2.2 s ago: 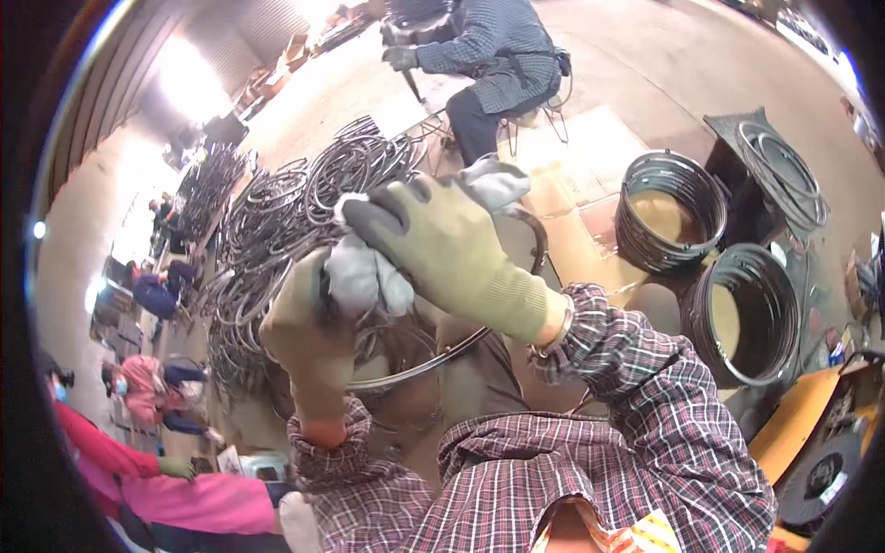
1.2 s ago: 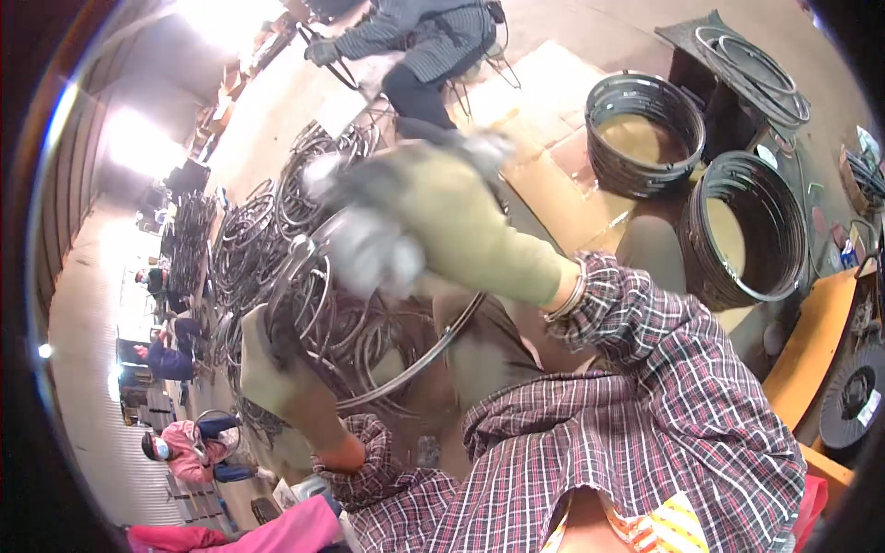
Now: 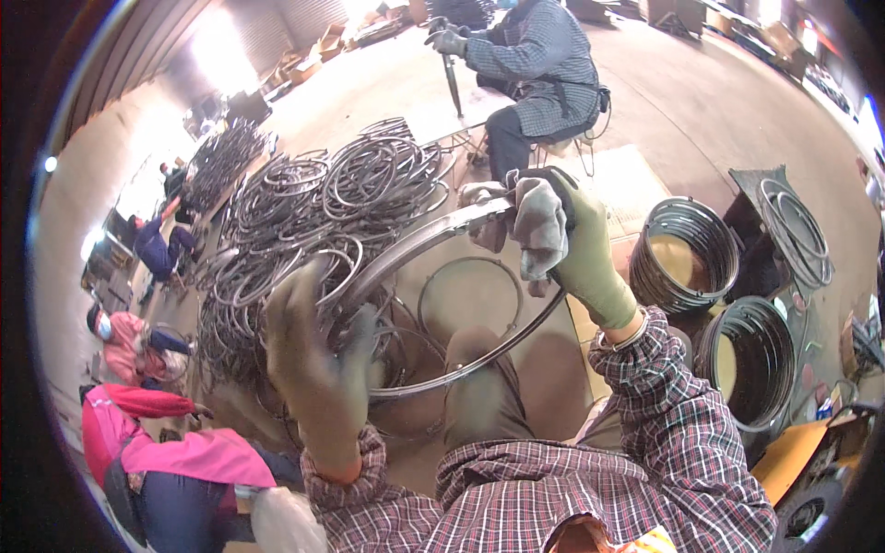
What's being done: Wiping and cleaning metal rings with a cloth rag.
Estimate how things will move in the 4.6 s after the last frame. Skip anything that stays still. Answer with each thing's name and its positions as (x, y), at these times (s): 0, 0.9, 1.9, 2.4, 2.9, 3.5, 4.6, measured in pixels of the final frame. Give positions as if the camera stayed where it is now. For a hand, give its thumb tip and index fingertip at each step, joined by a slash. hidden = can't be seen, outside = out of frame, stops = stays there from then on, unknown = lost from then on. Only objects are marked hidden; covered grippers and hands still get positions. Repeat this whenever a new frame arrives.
metal ring: (449, 297) (424, 282) (449, 284) (409, 283) (414, 305) (427, 294) (433, 268)
gray cloth rag: (528, 221) (481, 217) (547, 265) (537, 217) (421, 282) (491, 208) (570, 214)
left hand: (353, 306)/(316, 264) (356, 293)/(339, 285) (346, 275)/(333, 266) (285, 342)/(280, 331) (367, 277)/(331, 281) (361, 274)/(332, 270) (309, 304)/(302, 305)
right hand: (528, 217)/(526, 186) (474, 217)/(473, 153) (545, 255)/(554, 259) (548, 215)/(549, 209) (448, 252)/(409, 210) (491, 223)/(491, 179) (578, 231)/(589, 216)

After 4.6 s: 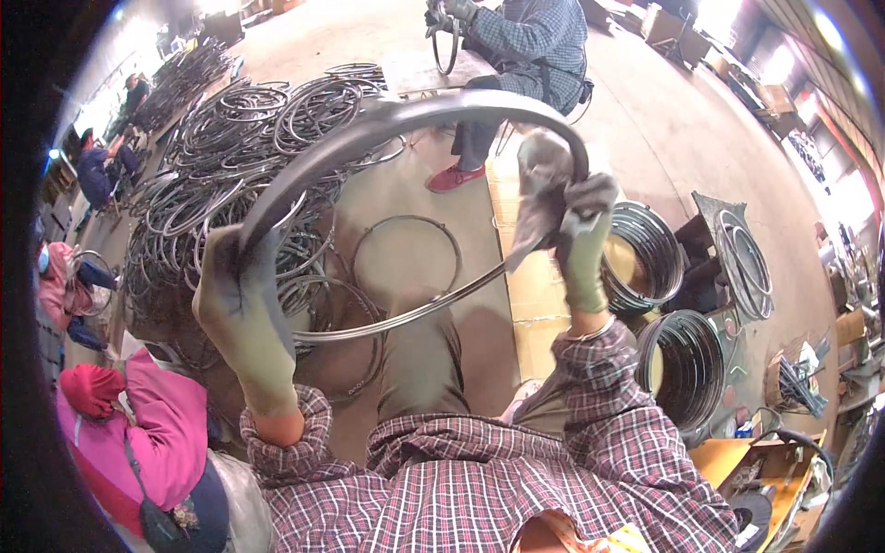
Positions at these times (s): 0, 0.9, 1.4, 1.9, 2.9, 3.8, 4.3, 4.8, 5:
metal ring: (412, 217) (425, 239) (412, 235) (384, 244) (414, 252) (427, 231) (396, 231) (410, 228) (396, 232)
gray cloth rag: (556, 194) (502, 168) (516, 186) (496, 247) (552, 201) (512, 181) (506, 197) (494, 174) (483, 231)
left hand: (262, 237)/(252, 238) (348, 197)/(321, 180) (326, 182)/(309, 166) (248, 220)/(235, 201) outside (364, 208)/(362, 158) (314, 176)/(300, 158) (329, 174)/(310, 155) (313, 172)/(293, 156)
right hand: (560, 212)/(575, 200) (498, 185)/(503, 140) (502, 198)/(513, 179) (501, 254)/(511, 250) (554, 207)/(561, 195) (493, 206)/(517, 146) (494, 212)/(506, 191) (495, 163)/(513, 127) (484, 240)/(495, 232)

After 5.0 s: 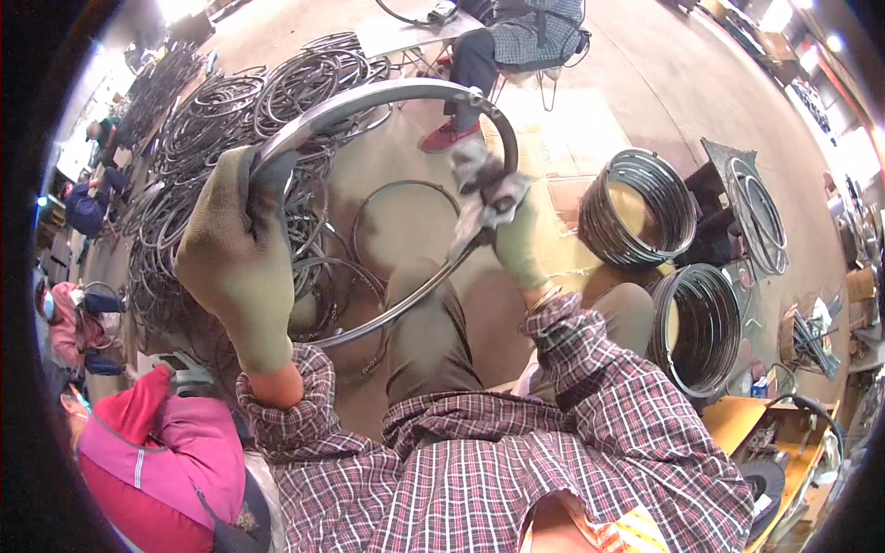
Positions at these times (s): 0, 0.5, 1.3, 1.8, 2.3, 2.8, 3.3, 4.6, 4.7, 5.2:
metal ring: (384, 210) (384, 186) (413, 233) (410, 228) (391, 215) (425, 251) (417, 236) (365, 236) (366, 223) (409, 279)
gray cloth rag: (484, 194) (541, 136) (426, 141) (334, 187) (513, 151) (396, 172) (387, 153) (536, 158) (550, 126) (447, 174)
left hand: (272, 168)/(248, 154) (227, 253)/(175, 227) (315, 211)/(292, 195) (288, 200)/(280, 192) (246, 209)/(237, 202) (337, 185)/(302, 154) (294, 186)/(284, 148) (199, 296)/(180, 272) (188, 296)/(162, 267) (335, 238)/(287, 225)
right hand: (486, 203)/(498, 194) (543, 150)/(549, 135) (427, 133)/(443, 74) (357, 159)/(321, 100) (517, 152)/(522, 129) (420, 159)/(400, 102) (418, 139)/(403, 72) (547, 167)/(544, 138) (561, 132)/(560, 94) (461, 172)/(466, 103)

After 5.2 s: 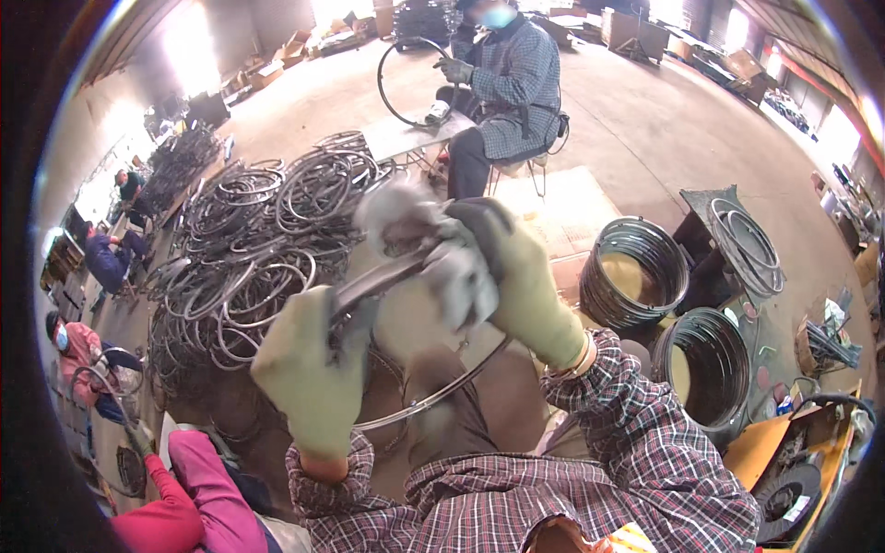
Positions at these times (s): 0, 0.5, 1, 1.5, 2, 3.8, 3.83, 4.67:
metal ring: (422, 339) (407, 315) (407, 303) (412, 304) (431, 291) (428, 315) (429, 309) (407, 304)
gray cloth rag: (445, 263) (499, 293) (504, 291) (504, 289) (423, 259) (517, 242) (530, 258) (524, 315)
left hand: (367, 308)/(332, 298) (321, 296)/(293, 298) (328, 278)/(298, 281) (341, 272)/(306, 271) (385, 250)/(346, 254) (350, 297)/(329, 270) (342, 293)/(322, 269) (298, 264)/(288, 238)
right hand: (456, 260)/(454, 210) (504, 298)/(507, 297) (508, 293)/(510, 293) (506, 297)/(512, 292) (439, 230)/(423, 190) (508, 255)/(520, 221) (510, 270)/(517, 246) (527, 307)/(524, 297)

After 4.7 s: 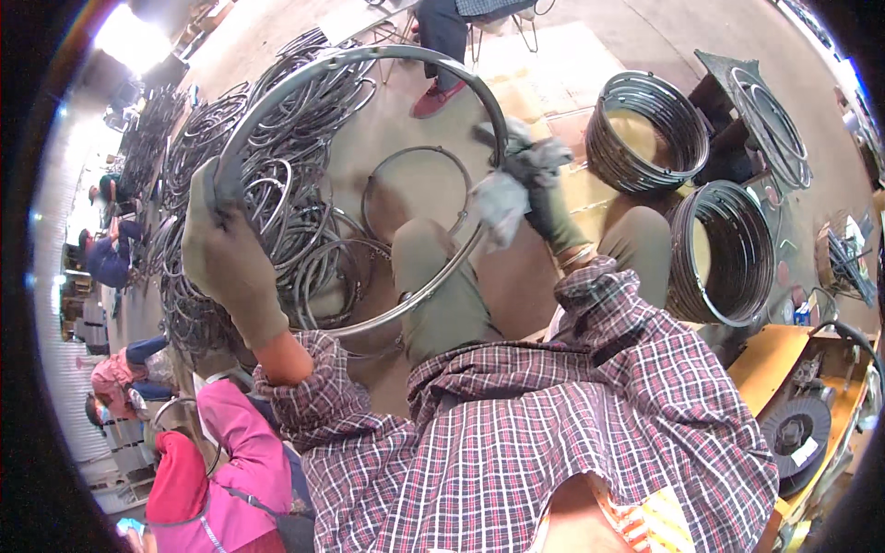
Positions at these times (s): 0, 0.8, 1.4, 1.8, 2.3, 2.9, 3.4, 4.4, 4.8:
metal ring: (362, 191) (365, 201) (335, 174) (363, 213) (330, 201) (367, 109) (698, 231) (714, 253) (715, 245)
gray cloth rag: (514, 180) (509, 171) (508, 119) (399, 99) (535, 129) (560, 160) (755, 287) (762, 320) (774, 334)
left hand: (220, 191)/(204, 169) (219, 218)/(202, 197) (194, 295)/(177, 280) (250, 226)/(218, 202) (192, 264)/(185, 259) (376, 129)/(373, 92) (580, 111)/(596, 112) (663, 208)/(659, 180) (656, 200)/(650, 175)
right hand: (517, 171)/(512, 159) (501, 175)/(502, 163) (516, 116)/(513, 97) (396, 106)/(370, 58) (536, 132)/(520, 123) (563, 166)/(561, 146) (756, 299)/(758, 287) (757, 319)/(761, 319) (774, 335)/(778, 330)

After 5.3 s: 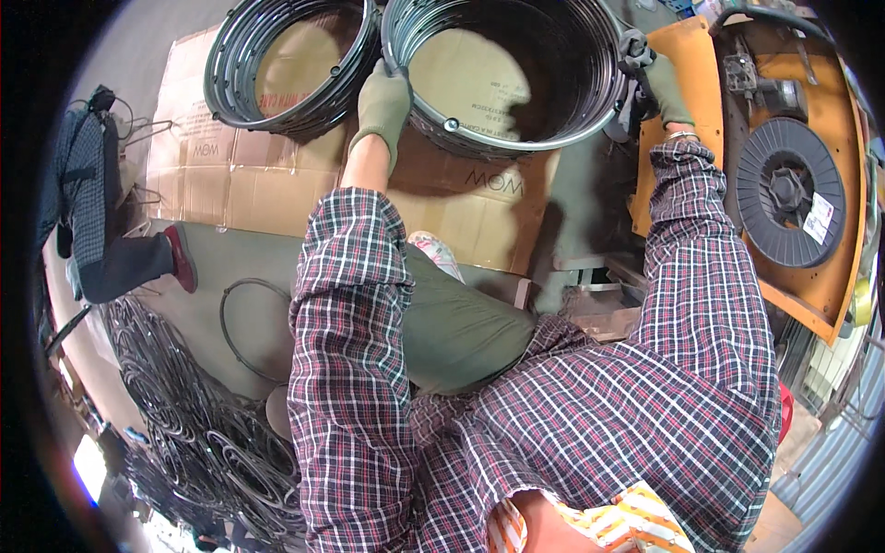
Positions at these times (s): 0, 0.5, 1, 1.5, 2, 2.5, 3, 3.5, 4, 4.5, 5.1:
gray cloth rag: (632, 72) (630, 72) (622, 78) (515, 84) (534, 69) (537, 70) (531, 106) (519, 140) (403, 141) (423, 98) (398, 120)
metal ring: hidden hidden hidden hidden (340, 401) (340, 401) (340, 401) (340, 401) (340, 401) (335, 396) (333, 458)
left hand: (398, 66)/(387, 61) (411, 68)/(388, 60) (312, 54)/(326, 38) (272, 417)/(264, 397) (386, 396)/(383, 386) (405, 380)/(398, 376) (412, 384)/(407, 374) (397, 362)/(397, 356) (390, 369)/(386, 369) (369, 329)/(355, 344) (338, 428)/(344, 429)
right hand: (622, 57)/(627, 57) (627, 49)/(630, 57) (620, 56)/(630, 44) (526, 91)/(519, 57) (535, 63)/(527, 46) (542, 63)/(530, 48) (553, 105)/(537, 88) (540, 137)/(535, 136) (408, 107)/(382, 120) (448, 97)/(424, 87) (417, 90)/(404, 114)

